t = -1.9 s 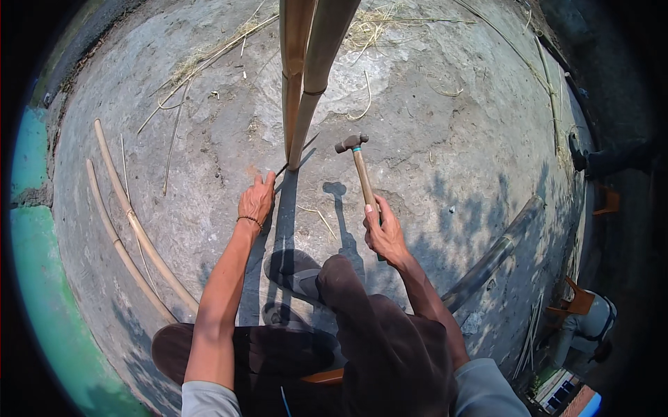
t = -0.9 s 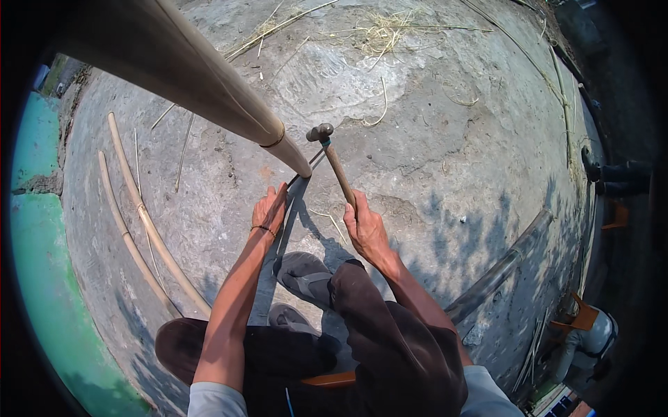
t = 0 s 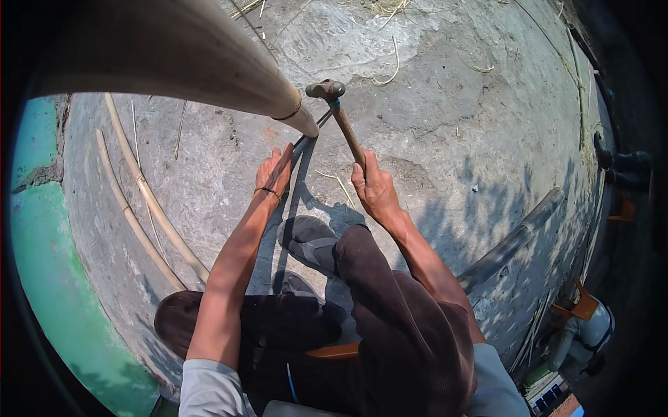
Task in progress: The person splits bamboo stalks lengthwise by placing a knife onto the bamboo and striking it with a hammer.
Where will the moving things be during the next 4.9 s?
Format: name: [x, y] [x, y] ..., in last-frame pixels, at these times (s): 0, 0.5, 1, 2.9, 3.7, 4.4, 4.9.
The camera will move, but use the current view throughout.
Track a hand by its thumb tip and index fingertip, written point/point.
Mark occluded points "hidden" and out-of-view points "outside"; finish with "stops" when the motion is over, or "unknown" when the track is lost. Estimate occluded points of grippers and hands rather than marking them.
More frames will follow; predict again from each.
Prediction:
machete with wooden handle: [302, 143] [299, 141] [302, 132] [153, 213] [180, 181] [183, 162] [172, 190]
hammer with teal grip: [350, 136] [376, 171] [385, 196] [379, 212] stops
split bamboo half: [240, 83] [246, 74] [213, 42] [215, 84] stops
split bamboo half: [250, 68] [263, 58] [233, 26] [402, 101] stops
left hand: [285, 153]/[285, 145] [288, 156]/[287, 145] [288, 150]/[281, 145] [167, 220]/[171, 217] [185, 182]/[195, 176] [186, 168]/[195, 170] [149, 197]/[173, 190]
right hand: [351, 162]/[358, 156] [382, 177]/[375, 181] [377, 174]/[385, 159] [452, 244]/[449, 241] [480, 375]/[478, 360] [402, 341]/[415, 328] [395, 383]/[391, 372]

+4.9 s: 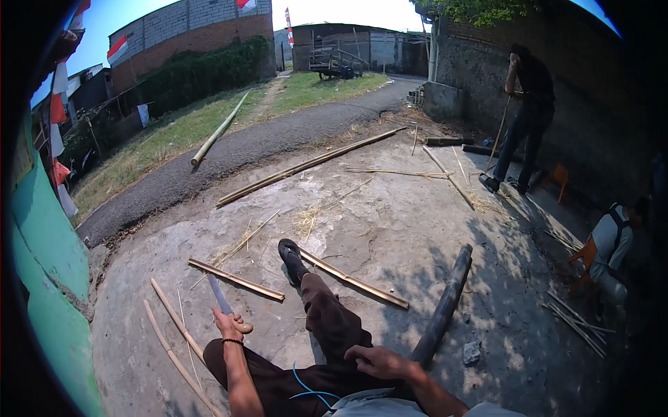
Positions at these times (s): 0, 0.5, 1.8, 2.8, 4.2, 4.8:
machete with wooden handle: [223, 303] [150, 274] hidden [182, 292] [186, 268] [171, 263]
split bamboo half: [236, 280] [236, 280] [255, 285] [254, 237] [256, 240] [261, 238]
left hand: [212, 303]/[223, 306] [150, 285]/[158, 287] unknown
right hand: [357, 364]/[347, 355] [349, 345]/[339, 339] [278, 297]/[281, 281] [243, 198]/[241, 174] [230, 213]/[243, 192] [235, 196]/[245, 176]

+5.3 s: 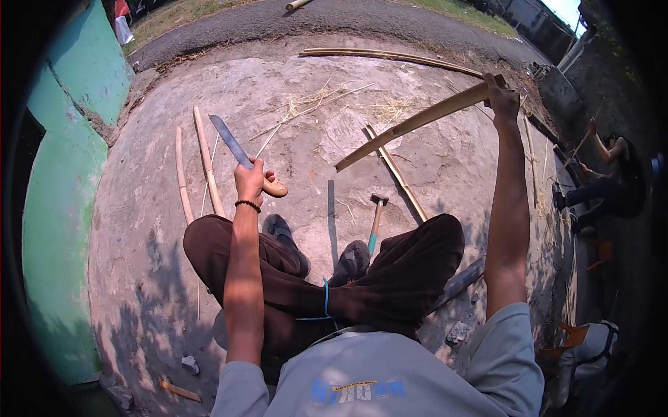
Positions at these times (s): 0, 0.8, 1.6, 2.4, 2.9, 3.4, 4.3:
machete with wooden handle: [237, 151] [174, 96] [172, 89] [257, 82] [258, 84] [230, 85] [282, 70]
split bamboo half: [412, 123] [276, 103] [262, 119] [283, 120] [289, 121] [322, 124] [328, 137]
left hand: [255, 156]/[252, 160] [193, 94]/[197, 98] [211, 93]/[207, 92] [274, 118]/[277, 115] [269, 115]/[263, 117] [249, 99]/[247, 112] [242, 98]/[251, 97]
right hand: [475, 69]/[481, 82] [378, 172]/[374, 182] [372, 190]/[362, 204] [274, 93]/[285, 68] [296, 85]/[292, 60] [357, 67]/[358, 56] [337, 111]/[343, 85]

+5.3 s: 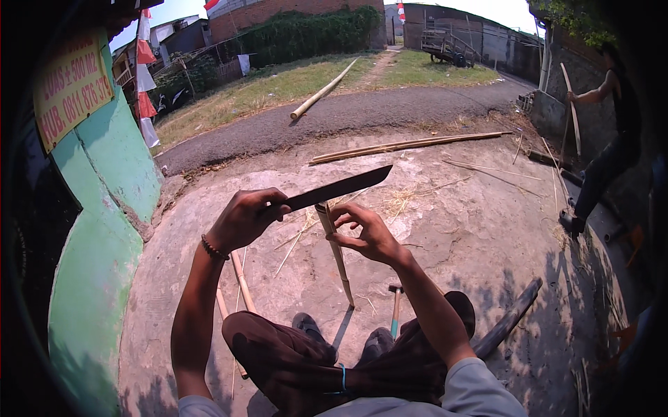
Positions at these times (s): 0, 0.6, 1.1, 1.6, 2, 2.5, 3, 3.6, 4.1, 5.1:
machete with wooden handle: [324, 194] [344, 204] [356, 214] [344, 211] [336, 210] [325, 190] [313, 164] [310, 165] [323, 159] [320, 160]
hammer with teal grip: [396, 310] [396, 310] [396, 310] [396, 310] [396, 310] [396, 310] [396, 310] [393, 310] [401, 311] [379, 150]
split bamboo half: [337, 253] [345, 260] [353, 223] [348, 223] [346, 221] [338, 215] [337, 247] [330, 228] [341, 218] [335, 241]
left hand: [286, 208]/[284, 202] [309, 231]/[320, 207] [343, 268]/[338, 228] [341, 274]/[330, 227] [338, 272]/[325, 227] [315, 235]/[315, 212] [299, 182]/[287, 182] [286, 184]/[279, 179] [293, 177]/[286, 171] [293, 171]/[282, 174]
right hand: [331, 237]/[332, 214] [348, 241]/[342, 212] [341, 238]/[327, 220] [338, 240]/[323, 220] [335, 240]/[318, 221] [325, 223]/[321, 218] [308, 194]/[315, 182] [383, 316]/[398, 303] [389, 319]/[403, 311] [406, 142]/[401, 108]

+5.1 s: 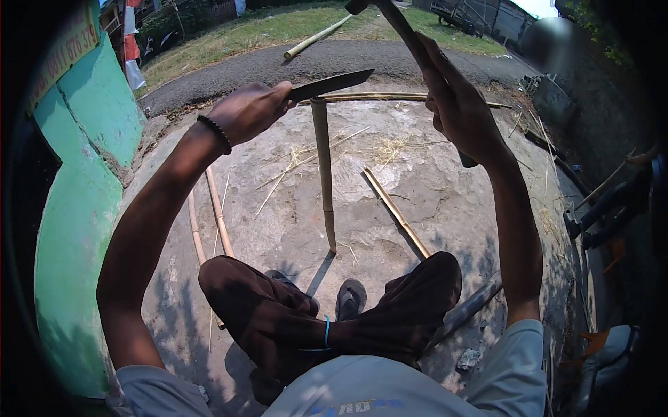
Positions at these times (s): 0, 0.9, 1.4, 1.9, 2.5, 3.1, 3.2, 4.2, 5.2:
machete with wooden handle: [318, 88] [332, 94] [335, 95] [346, 100] [353, 102] [363, 114] [365, 116] [350, 135] [350, 147]
hammer with teal grip: [423, 57] [392, 91] [419, 63] [438, 76] [456, 71] [488, 77] [474, 82] [414, 142] [427, 131]
split bamboo half: [326, 179] [333, 180] [330, 184] [336, 181] [343, 182] [348, 181] [349, 180] [351, 174] [349, 168]
left hand: [286, 97]/[273, 100] [308, 105]/[300, 96] [311, 106]/[303, 98] [317, 111]/[307, 101] [325, 113]/[318, 103] [335, 124]/[325, 121] [337, 124]/[327, 119] [321, 140]/[317, 134] [320, 162]/[316, 154]
right hand: [425, 77]/[423, 43] [422, 109]/[402, 69] [432, 110]/[419, 71] [443, 109]/[438, 66] [448, 118]/[438, 79] [487, 118]/[486, 73] [488, 122]/[486, 77] [430, 175]/[425, 137] [426, 163]/[442, 119]

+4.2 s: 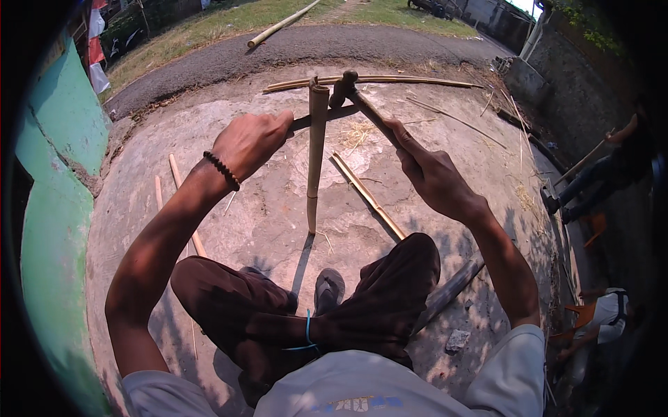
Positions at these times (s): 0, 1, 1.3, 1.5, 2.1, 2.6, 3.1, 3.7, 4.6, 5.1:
machete with wooden handle: [311, 120] [313, 133] [300, 145] [296, 148] [296, 164] [299, 169] [298, 181] [298, 189] [295, 192] [287, 210]
hammer with teal grip: [381, 123] [399, 110] [380, 116] [342, 181] [349, 154] [353, 159] [342, 192] [335, 199] [352, 170] [332, 160]
split bamboo half: [315, 162] [313, 156] [297, 156] [296, 156] [289, 158] [291, 154] [286, 155] [286, 157] [292, 159] [316, 154]
left hand: [281, 127]/[276, 122] [282, 152]/[277, 143] [270, 166]/[263, 161] [268, 168]/[264, 160] [268, 183]/[266, 175] [277, 185]/[271, 180] [278, 196]/[277, 190] [281, 202]/[279, 195] [278, 203]/[275, 197] [280, 216]/[270, 213]
right hand: [400, 156]/[393, 115] [395, 143]/[411, 96] [385, 141]/[390, 100] [360, 201]/[351, 173] [359, 181]/[359, 151] [354, 194]/[355, 175] [350, 211]/[353, 202] [343, 216]/[345, 210] [341, 186]/[344, 187] [309, 175]/[315, 175]

